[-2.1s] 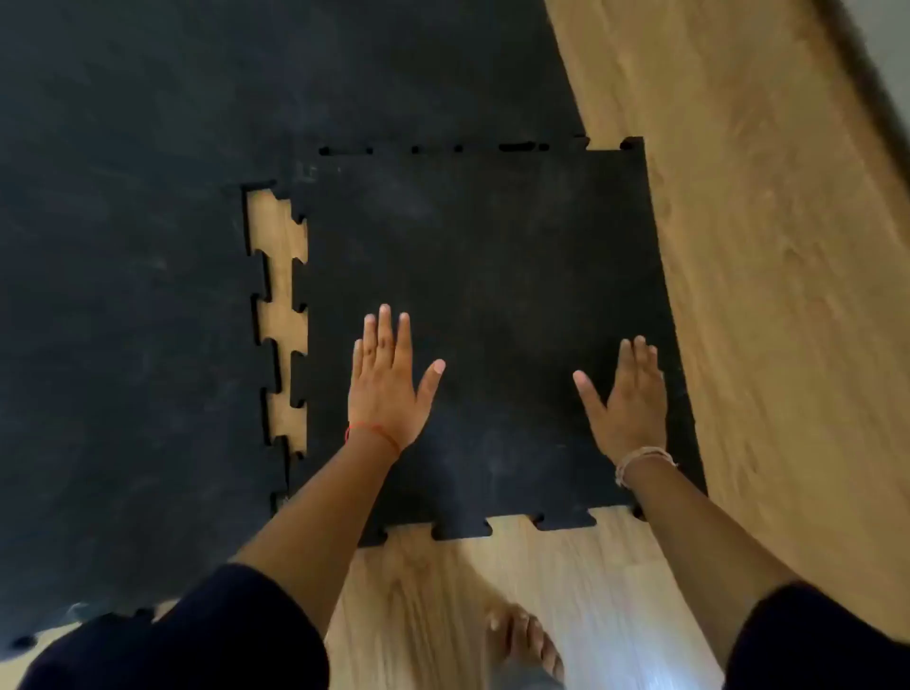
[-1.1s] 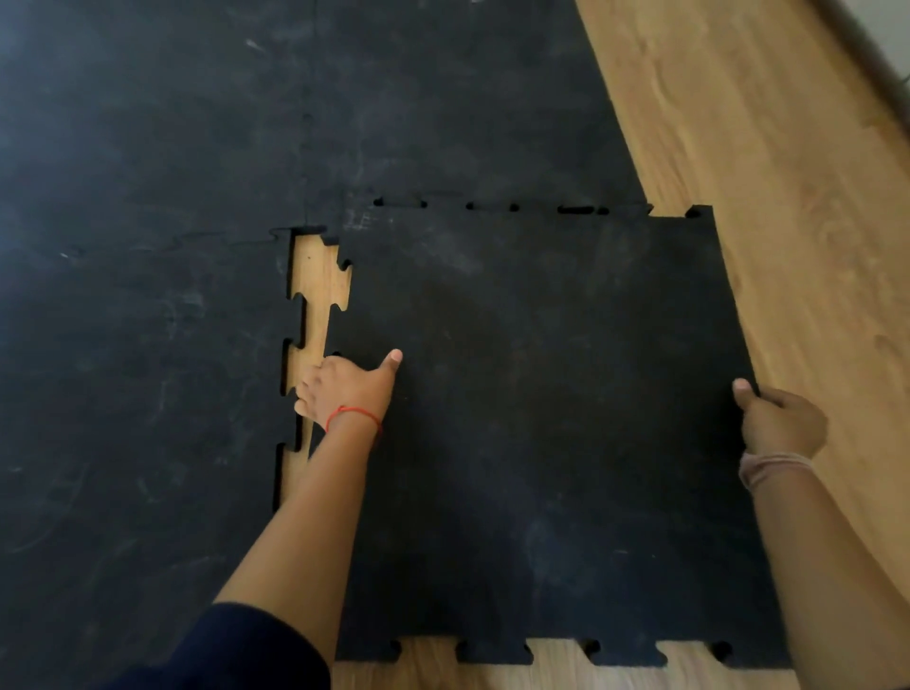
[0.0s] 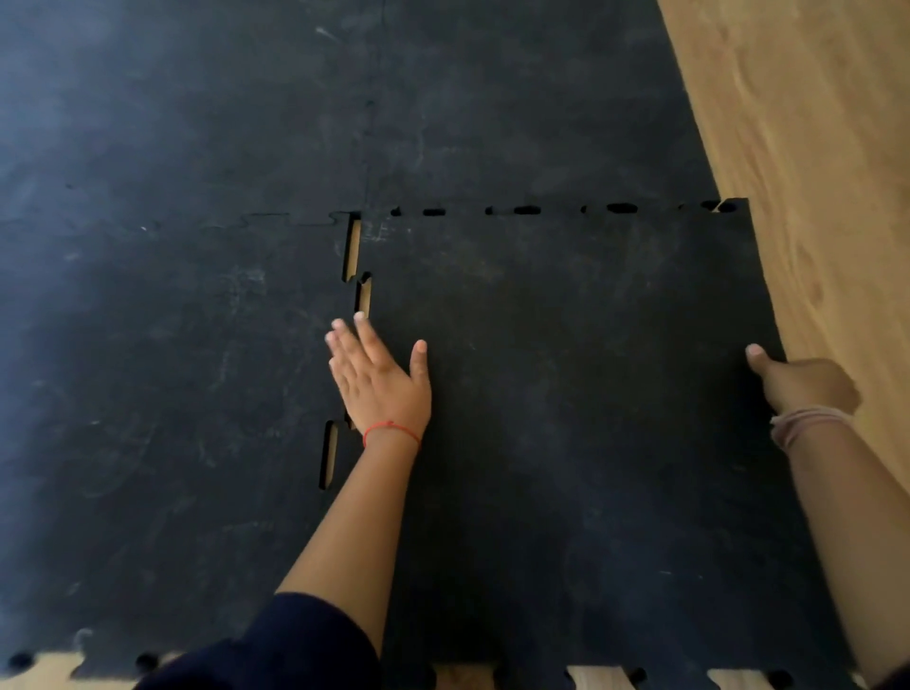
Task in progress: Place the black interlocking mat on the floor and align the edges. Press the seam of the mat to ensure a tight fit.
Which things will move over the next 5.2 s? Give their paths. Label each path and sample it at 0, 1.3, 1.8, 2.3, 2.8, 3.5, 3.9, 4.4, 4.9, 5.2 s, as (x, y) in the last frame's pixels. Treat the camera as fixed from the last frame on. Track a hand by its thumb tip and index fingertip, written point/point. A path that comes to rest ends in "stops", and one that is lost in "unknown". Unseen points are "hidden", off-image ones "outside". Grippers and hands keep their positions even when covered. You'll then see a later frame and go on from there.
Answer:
black interlocking mat tile: (576, 420) (552, 414) (563, 415) (561, 410) (521, 401) (503, 427) (503, 426) (481, 427) (462, 413) (483, 408)
left hand: (421, 342)/(357, 316) (369, 319)/(349, 319) (374, 329)/(354, 330) (354, 412)/(319, 403) (359, 488)/(318, 471) (340, 605)/(333, 631) (334, 605)/(326, 641) (338, 573)/(297, 544) (340, 559)/(290, 541) (343, 561)/(294, 542)
right hand: (755, 345)/(791, 385) (764, 332)/(778, 353) (751, 341)/(768, 360) (401, 330)/(403, 282) (324, 357)/(347, 288) (331, 379)/(352, 314) (332, 376)/(347, 311) (310, 484)/(323, 398) (275, 428)/(286, 359) (275, 437)/(285, 371)

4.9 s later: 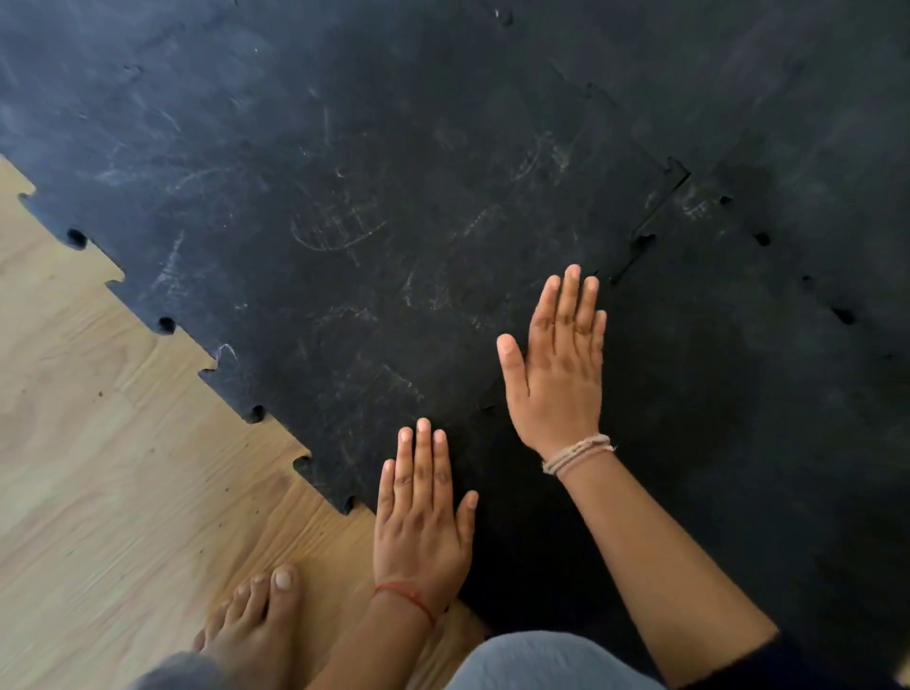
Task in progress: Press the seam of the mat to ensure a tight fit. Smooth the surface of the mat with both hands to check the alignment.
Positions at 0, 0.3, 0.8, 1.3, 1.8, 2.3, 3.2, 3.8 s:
black interlocking mat tile: (722, 505) (727, 508) (724, 496) (760, 516) (770, 497) (775, 472) (780, 452) (758, 448)
left hand: (464, 482)/(429, 426) (465, 485)/(430, 429) (507, 455)/(479, 393) (609, 353)/(604, 286) (602, 348)/(603, 289) (602, 351)/(605, 287) (612, 339)/(612, 279) (711, 238)/(722, 180)
right hand: (503, 334)/(555, 281) (482, 333)/(529, 281) (555, 340)/(607, 312) (610, 341)/(670, 303) (611, 341)/(651, 305) (638, 256)/(696, 213) (665, 253)/(720, 213) (727, 285)/(797, 270)

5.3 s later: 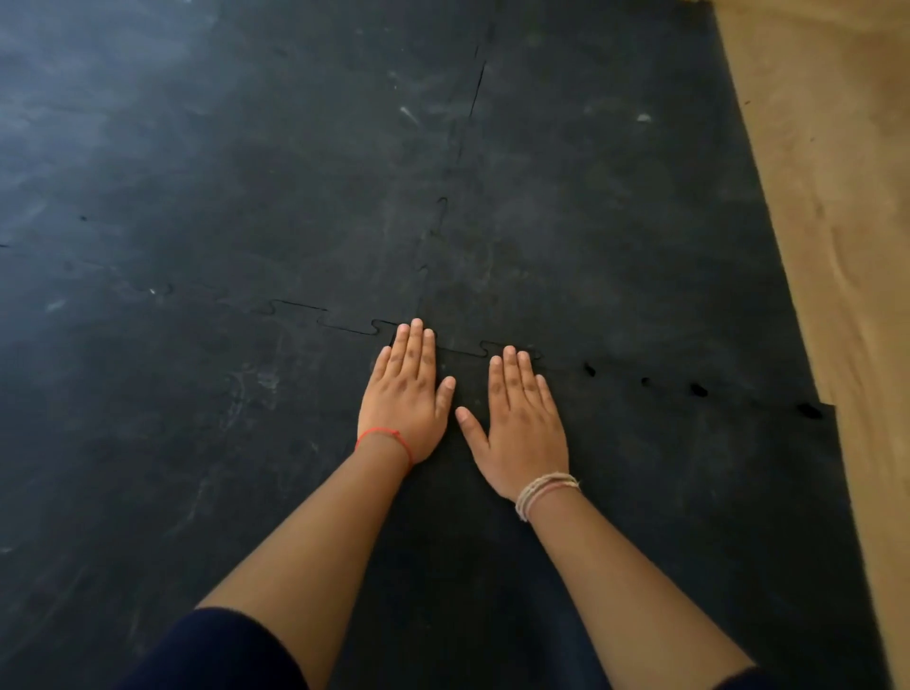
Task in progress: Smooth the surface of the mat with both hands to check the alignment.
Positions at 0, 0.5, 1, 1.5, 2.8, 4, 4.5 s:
black interlocking mat tile: (597, 548) (588, 558) (573, 563) (574, 532) (574, 523) (590, 613) (590, 613)
left hand: (448, 372)/(425, 323) (473, 415)/(444, 357) (505, 415)/(475, 357) (623, 419)/(608, 361) (659, 443)/(641, 379) (655, 535)/(624, 460) (598, 656)/(569, 564)
right hand: (462, 406)/(501, 353) (522, 445)/(578, 391) (527, 443)/(579, 388) (633, 428)/(681, 387) (669, 411)/(722, 370) (764, 585)/(824, 539) (750, 663)/(818, 609)

